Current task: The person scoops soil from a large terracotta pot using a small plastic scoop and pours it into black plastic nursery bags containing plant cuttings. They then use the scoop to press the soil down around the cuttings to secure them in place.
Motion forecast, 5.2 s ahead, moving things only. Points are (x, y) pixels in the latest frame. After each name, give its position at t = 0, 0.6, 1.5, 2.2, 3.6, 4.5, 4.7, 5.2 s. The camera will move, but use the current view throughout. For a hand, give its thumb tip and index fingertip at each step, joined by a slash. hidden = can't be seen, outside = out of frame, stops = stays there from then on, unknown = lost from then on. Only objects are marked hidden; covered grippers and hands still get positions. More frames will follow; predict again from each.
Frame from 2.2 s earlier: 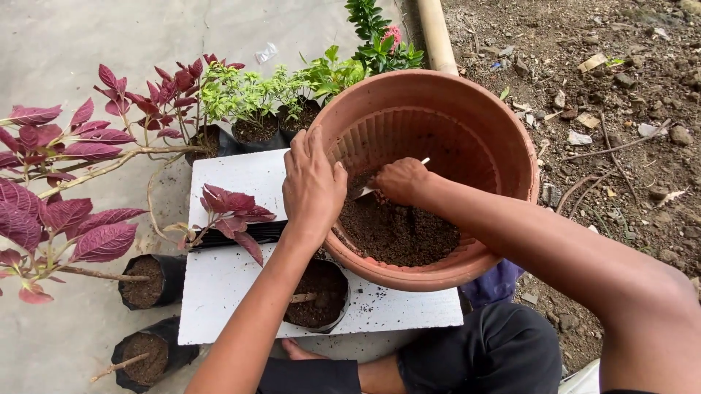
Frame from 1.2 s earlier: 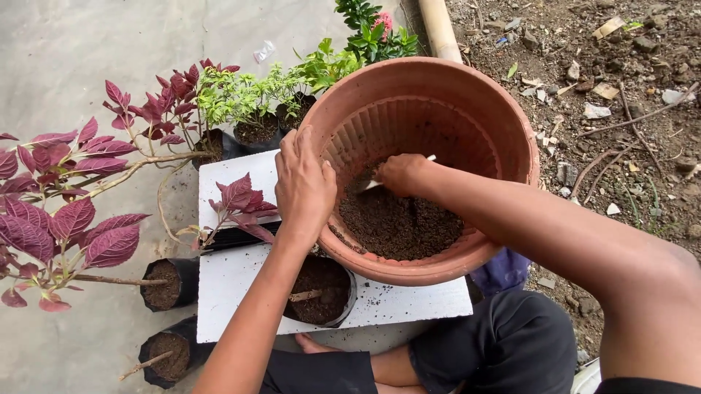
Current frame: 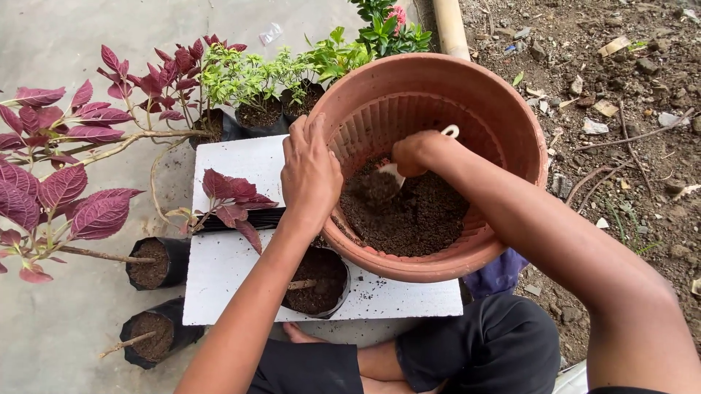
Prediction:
small white plastic scoop: (391, 175) (388, 183) (378, 162) (409, 163) (327, 261) (337, 260) (334, 263) (331, 270)
black nursery bag with cutting: (317, 282) (317, 282) (317, 282) (317, 282) (316, 273) (317, 259) (319, 261) (319, 265)
large terracotta pot: (427, 167) (427, 167) (430, 182) (413, 168) stops
left hand: (324, 153)/(320, 115) (328, 156)/(324, 118) (334, 158)/(327, 127) (309, 269)/(314, 241) (293, 286)/(285, 267) (356, 298)/(350, 282) (359, 308)/(353, 292) (364, 310)/(359, 297)
right hand: (407, 171)/(413, 169) (400, 192)/(405, 187) (391, 152)/(404, 163) (436, 187)/(421, 189) (350, 289)/(340, 258) (356, 284)/(355, 251) (372, 290)/(347, 251) (376, 294)/(348, 270)

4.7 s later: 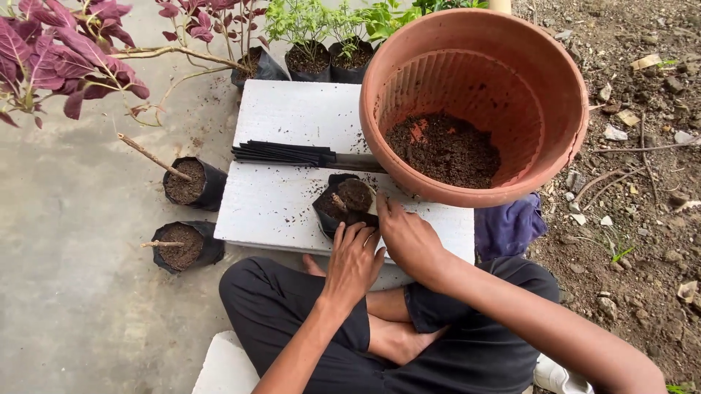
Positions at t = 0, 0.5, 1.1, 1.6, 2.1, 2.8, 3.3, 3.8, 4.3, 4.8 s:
small white plastic scoop: (368, 200) (365, 204) (354, 202) (353, 193) (347, 188) (346, 179) (341, 185) (345, 183) (351, 181) (350, 173)
left hand: (381, 249)/(378, 234) (385, 252)/(381, 241) (386, 249)/(381, 239) (390, 238)/(389, 219) (390, 240)/(389, 227) (309, 197)/(299, 185) (334, 201)/(326, 177) (327, 207)/(323, 179) (319, 206)/(324, 195) (315, 209)/(323, 204)
right hand: (399, 229)/(381, 191) (405, 231)/(381, 206) (392, 219)/(366, 202) (398, 222)/(370, 193) (377, 199)/(353, 187) (381, 197)/(361, 183) (375, 203)/(357, 189) (380, 203)/(361, 188) (376, 200)/(365, 187) (372, 197)/(365, 178)

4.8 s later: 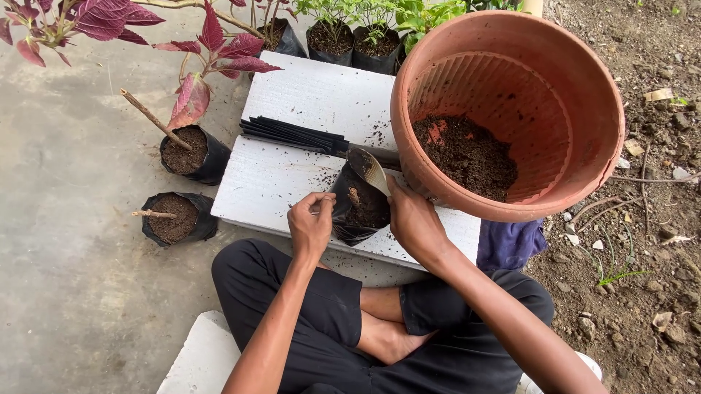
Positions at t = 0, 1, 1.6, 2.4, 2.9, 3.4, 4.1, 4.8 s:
small white plastic scoop: (372, 172) (379, 169) (378, 171) (350, 176) (320, 174) (331, 176) (323, 182) (312, 143)
black nursery bag with cutting: (359, 206) (363, 213) (314, 204) (281, 173) (275, 174) (275, 179) (272, 180) (278, 175)
left hand: (327, 202)/(335, 198) (346, 236)/(356, 237) (280, 186)/(284, 173) (242, 167)/(245, 153) (231, 176)/(230, 164) (235, 179)/(233, 168) (231, 177)/(229, 167) (246, 162)/(261, 163)
right hand: (393, 201)/(387, 179) (414, 202)/(397, 177) (398, 210)/(392, 175) (368, 196)/(361, 179) (348, 201)/(334, 174) (356, 200)/(346, 176) (346, 213)/(338, 183) (310, 175)/(321, 158)

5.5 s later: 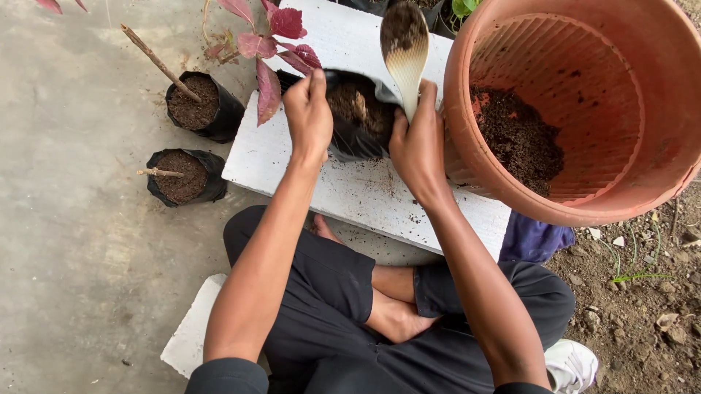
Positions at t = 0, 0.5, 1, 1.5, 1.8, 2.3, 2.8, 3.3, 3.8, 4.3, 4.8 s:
small white plastic scoop: (406, 60) (405, 121) (410, 111) (340, 160) (336, 166) (344, 158) (330, 166) (337, 166) (336, 170) (338, 155) (332, 163)
black nursery bag with cutting: (357, 115) (383, 155) stops
left hand: (318, 73)/(336, 95) (360, 109)/(365, 104) (311, 100)/(323, 89) (327, 118)/(336, 106) (342, 117)/(351, 106) (338, 110)/(350, 101) (340, 101)/(347, 87) (336, 108)/(344, 94) (328, 105)/(337, 89) (326, 105)/(335, 89) (322, 102)/(331, 88)
right hand: (402, 114)/(408, 85) (411, 177)/(413, 139) (411, 178)/(428, 125) (351, 214)/(355, 168) (327, 218)/(348, 171) (353, 204)/(356, 165) (324, 213)/(342, 168) (344, 208)/(350, 167) (321, 220)/(352, 179) (351, 202)/(352, 160) (327, 217)/(347, 171)

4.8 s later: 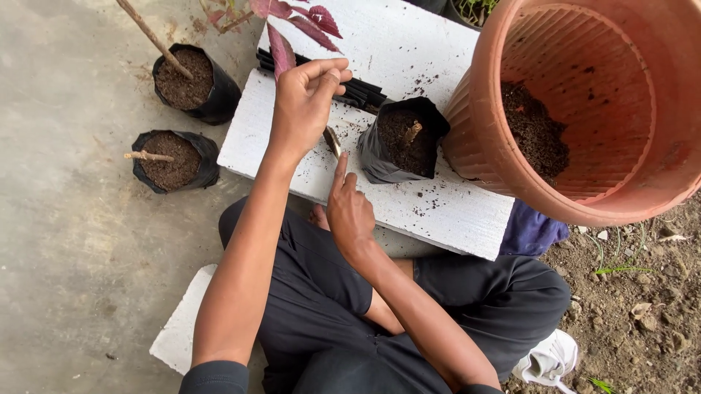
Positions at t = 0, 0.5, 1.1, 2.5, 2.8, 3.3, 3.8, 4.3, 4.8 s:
small white plastic scoop: (334, 144) (339, 137) (492, 117) (482, 143) (476, 119) (486, 155) (513, 120) (517, 95) (581, 96)
black nursery bag with cutting: (402, 140) (402, 140) (402, 140) (402, 140) (402, 140) (402, 140) (402, 140) (406, 155) (410, 160)
large terracotta pot: (588, 102) (588, 102) (588, 102) (628, 118) (615, 121) (608, 113) (604, 122) (607, 110) (607, 110)
left hand: (336, 78)/(346, 63) (342, 77)/(355, 67) (329, 52)/(341, 27) (550, 71)/(547, 40) (546, 72)/(542, 43) (545, 61)/(541, 33) (551, 50)/(549, 35) (434, 201)/(418, 171) (394, 194)/(396, 199)
right hand: (325, 201)/(350, 153) (356, 190)/(354, 146) (494, 196)/(536, 124) (510, 146)/(508, 145) (498, 120)/(498, 131) (509, 143)/(500, 156) (535, 116)/(555, 127) (545, 93)/(551, 119) (619, 129)/(595, 108)

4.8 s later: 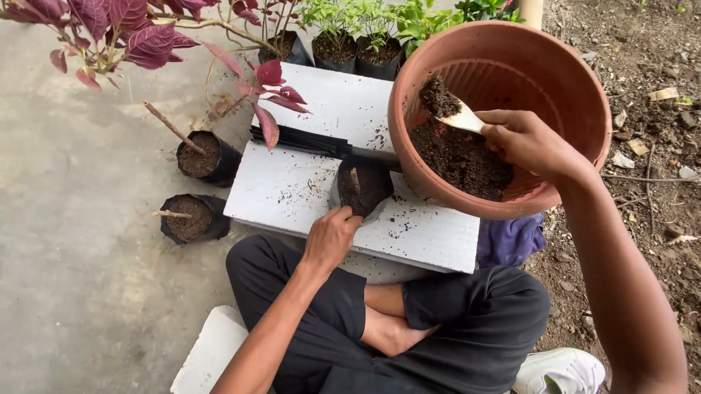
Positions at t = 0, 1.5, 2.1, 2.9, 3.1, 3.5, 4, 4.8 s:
small white plastic scoop: (458, 114) (379, 186) (379, 200) (373, 174) (354, 155) (327, 156) (318, 162) (330, 151)
black nursery bag with cutting: (363, 189) (354, 196) (355, 197) (349, 203) (340, 199) (335, 201) stops
left hand: (355, 219)/(359, 224) (311, 190)/(311, 177) (325, 205)/(324, 185) (320, 211)/(320, 193) (315, 213)/(316, 197) stops
right hand: (488, 130)/(476, 120) (412, 224)/(389, 183) (405, 219)/(394, 198) (390, 200)/(395, 187) (373, 179)/(372, 154) (350, 170)/(342, 151) (346, 169)/(329, 153) (351, 169)/(345, 150)

